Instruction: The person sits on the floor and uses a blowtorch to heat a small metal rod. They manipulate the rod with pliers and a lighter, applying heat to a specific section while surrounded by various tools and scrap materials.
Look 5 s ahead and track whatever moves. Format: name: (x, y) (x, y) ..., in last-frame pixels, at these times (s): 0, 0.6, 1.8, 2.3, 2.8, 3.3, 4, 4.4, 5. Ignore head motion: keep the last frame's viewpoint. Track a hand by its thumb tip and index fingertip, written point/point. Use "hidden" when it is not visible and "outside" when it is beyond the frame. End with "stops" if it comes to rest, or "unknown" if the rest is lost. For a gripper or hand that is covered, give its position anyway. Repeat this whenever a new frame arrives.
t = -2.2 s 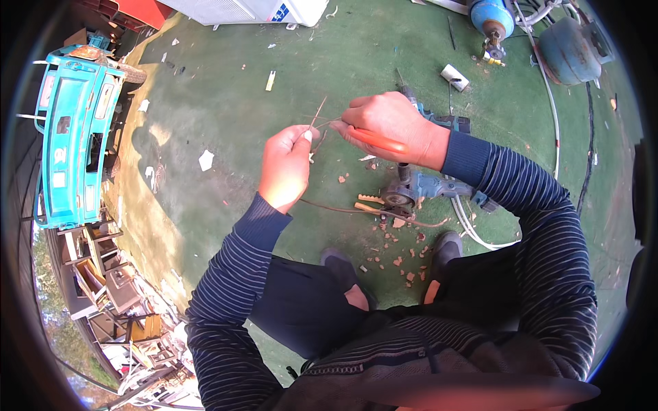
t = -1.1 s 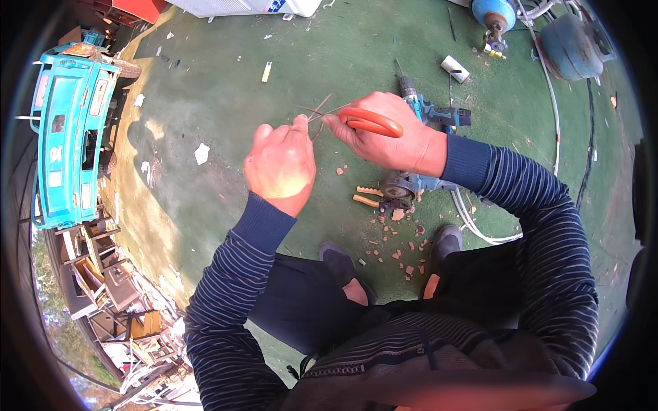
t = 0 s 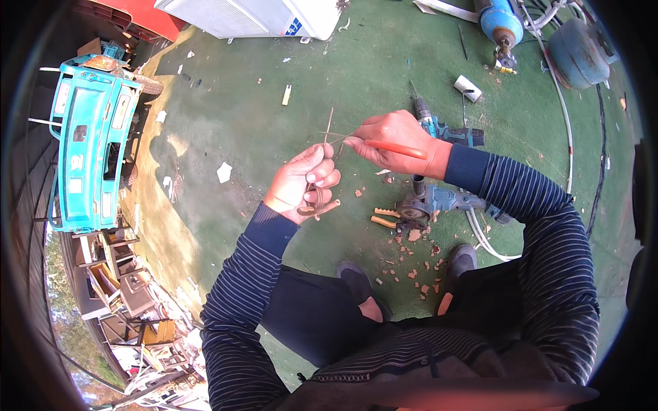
orange-handled scissors: (391, 148) (398, 157) (399, 120) (403, 121) (390, 122) (481, 99) stops
coiled thin copper tube: (318, 197) (302, 208) (299, 207) (292, 212) (324, 158) (362, 192) (422, 117) (446, 86) (444, 92)
short copper tube offcut: (333, 134) (329, 144) (338, 100) (330, 103) (315, 100) hidden hidden hidden hidden
red pressure gauge with valve: hidden (322, 156) (322, 156) (322, 156) (322, 156) (322, 156) (311, 160) (325, 140) (349, 126)
left hand: (319, 147)/(328, 154) (323, 153)/(327, 166) (320, 153)/(317, 172) (318, 151)/(304, 170) (319, 186)/(317, 193) (353, 154)/(357, 159) (321, 159)/(307, 174) (337, 146)/(328, 151) (365, 135)/(354, 137)
right hand: (352, 144)/(374, 146) (352, 150)/(378, 153) (360, 118)/(381, 124) (353, 122)/(374, 127) (342, 111)/(354, 114) (402, 119)/(404, 111) (401, 43)/(396, 45) (410, 106)/(404, 103) (414, 125)/(408, 122)

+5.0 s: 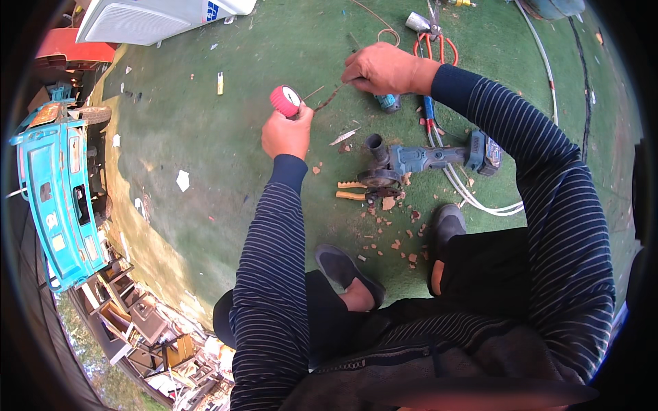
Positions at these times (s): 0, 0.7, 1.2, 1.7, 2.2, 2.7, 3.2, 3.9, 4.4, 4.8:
coiled thin copper tube: (389, 38) (387, 45) (372, 47) (360, 54) (344, 37) (319, 13) (282, 20) (126, 50) (91, 127) (119, 129)
red pressure gauge with valve: (287, 102) (300, 106) (328, 114) (349, 127) (350, 117) (349, 131) (352, 117) (240, 90) (191, 163) (217, 161)
left hand: (304, 107)/(295, 112) (316, 114)/(303, 125) (326, 122)/(311, 131) (343, 118)/(345, 117) (311, 94)/(320, 96) (308, 92)/(321, 93) (309, 94)/(324, 88) (164, 89)/(177, 71) (128, 164)/(139, 143) (147, 160)/(159, 141)
right hand: (358, 83)/(351, 81) (361, 96)/(364, 93) (357, 102)/(361, 98) (351, 107)/(355, 105) (321, 81)/(322, 81) (322, 82)/(322, 83) (320, 70)/(290, 45) (476, 45)/(478, 46) (456, 48)/(465, 48) (467, 41)/(473, 42)

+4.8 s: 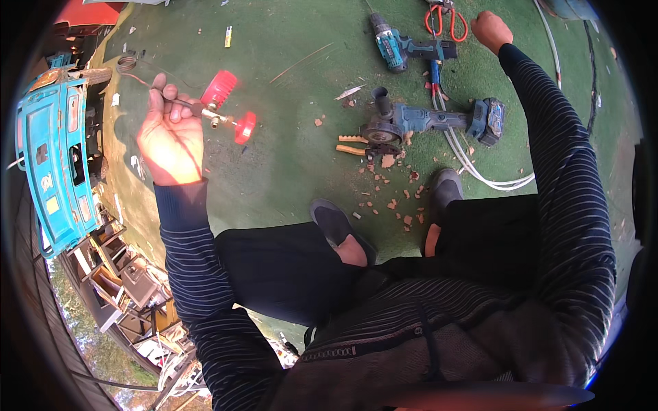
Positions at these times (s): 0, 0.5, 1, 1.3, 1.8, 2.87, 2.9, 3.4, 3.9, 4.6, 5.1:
coiled thin copper tube: (126, 64) (126, 67) (128, 70) (145, 64) (197, 41) outside outside outside outside outside outside
red pressure gauge with valve: (220, 97) (217, 99) (222, 108) (232, 116) (271, 120) (330, 81) (330, 82) (337, 79) (332, 76) (329, 61) (332, 61)
yellow-handled pliers: (360, 148) (336, 144) (306, 152) (314, 147) (319, 59) (372, 25) (373, 24) (374, 23) (385, 23) (391, 19) (395, 26)
left hand: (151, 94)/(164, 77) (149, 94)/(164, 75) (160, 99)/(173, 83) (180, 98)/(193, 83) (237, 93)/(251, 82) (321, 40)/(332, 33) (321, 41)/(332, 34) (322, 40)/(331, 32) (316, 35)/(325, 27) (317, 33)/(326, 23) (323, 39)/(329, 28)
right hand: (474, 19)/(480, 21) (351, 170)/(350, 162) (311, 150)/(312, 140) (327, 151)/(333, 143) (328, 87)/(329, 86) (407, 32)/(396, 14) (410, 31)/(396, 13) (402, 34)/(389, 14) (406, 35)/(401, 28) (411, 34)/(381, 11) (418, 41)/(417, 36)

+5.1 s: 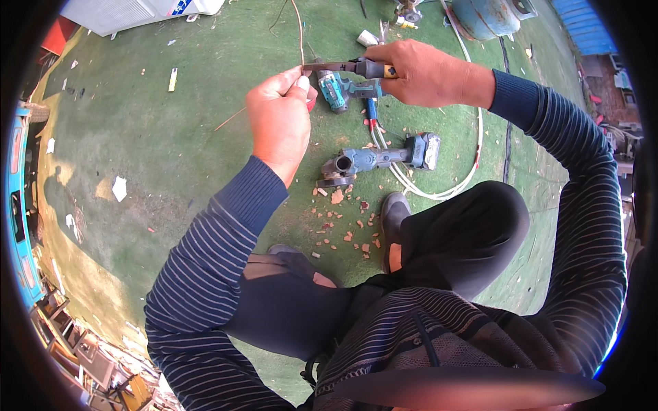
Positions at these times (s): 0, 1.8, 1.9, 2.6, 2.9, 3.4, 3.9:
coiled thin copper tube: (294, 6) (337, 37) (336, 37) (346, 41) (301, 36) (311, 71) (293, 56)
red pressure gauge with valve: (311, 99) (309, 93) (309, 92) (306, 91) (324, 101) (371, 109) (365, 97)
yellow-handled pliers: (365, 68) (432, 114) stops
left hand: (306, 77)/(310, 67) (341, 92)/(337, 88) (340, 92)/(336, 88) (337, 96)/(333, 95) (322, 100)/(320, 100) (377, 98)/(372, 98) (358, 80)/(354, 80)
right hand: (389, 80)/(386, 77) (390, 113)/(395, 99) (390, 114)/(395, 100) (389, 104)/(399, 91) (389, 117)/(390, 110) (370, 124)/(375, 116) (382, 120)/(387, 120)

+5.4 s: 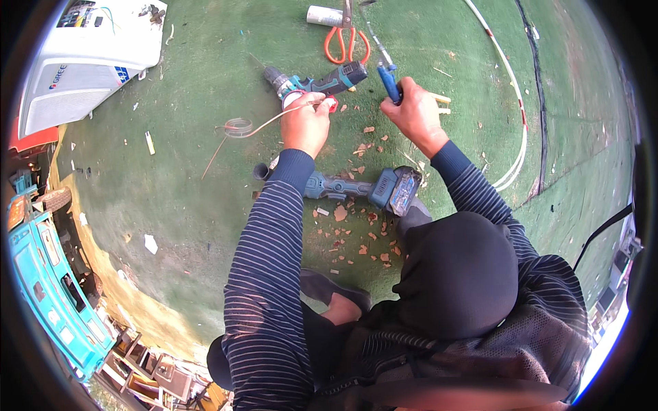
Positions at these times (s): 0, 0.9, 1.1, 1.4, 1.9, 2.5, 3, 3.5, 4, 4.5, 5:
coiled thin copper tube: (239, 127) (257, 107) (269, 49) (302, 15) (309, 13) (306, 14) (279, 22) stops
red pressure gauge with valve: (299, 101) (309, 102) (309, 97) (309, 93) (336, 104) (333, 103) stops
blue-handled blowtorch with hoses: (389, 82) (458, 110) stops
left hand: (332, 102)/(326, 99) (342, 106)/(333, 107) (349, 97)/(341, 105) (351, 84)/(343, 91) (332, 111)/(307, 103) (330, 99)/(318, 111) (330, 102)/(318, 110) (307, 112)/(305, 122) (335, 149)/(342, 147) (367, 137)/(370, 135) (413, 66)/(388, 42)
right hand: (394, 100)/(407, 94) (427, 116)/(438, 95) (385, 123)/(391, 104) (347, 118)/(352, 104) (362, 105)/(360, 100) (356, 115)/(362, 100) (357, 107)/(361, 89) (359, 108)/(368, 89) (402, 139)/(402, 127) (382, 27)/(392, 22) outside

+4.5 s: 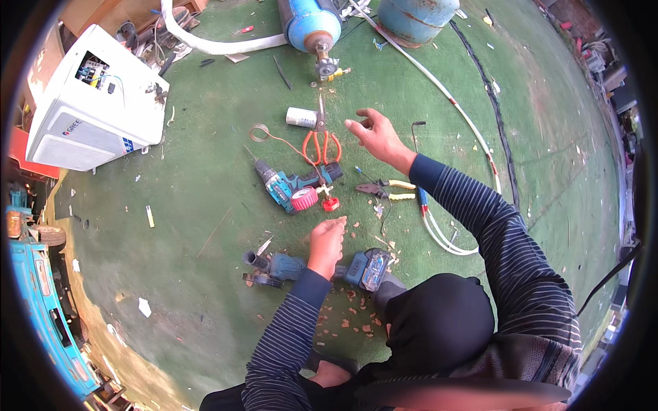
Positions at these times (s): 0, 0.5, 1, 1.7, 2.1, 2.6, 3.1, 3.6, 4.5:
oxygen cylinder valve knob: (326, 68) (318, 73) (320, 69) (322, 65) (326, 64) (330, 49) (330, 49) (330, 49) hidden
left hand: (341, 225)/(343, 223) (380, 153)/(357, 133) (370, 148)/(351, 132) (364, 132)/(357, 140) (374, 141)/(356, 136) (371, 162)/(349, 141) (370, 160)/(348, 141) (367, 159)/(348, 142) (375, 142)/(372, 139)
right hand: (347, 124)/(359, 115) (315, 59)/(318, 67) (308, 70)/(314, 72) (313, 70)/(321, 74) (330, 58)/(324, 74) outside outside outside (429, 134)/(432, 118)

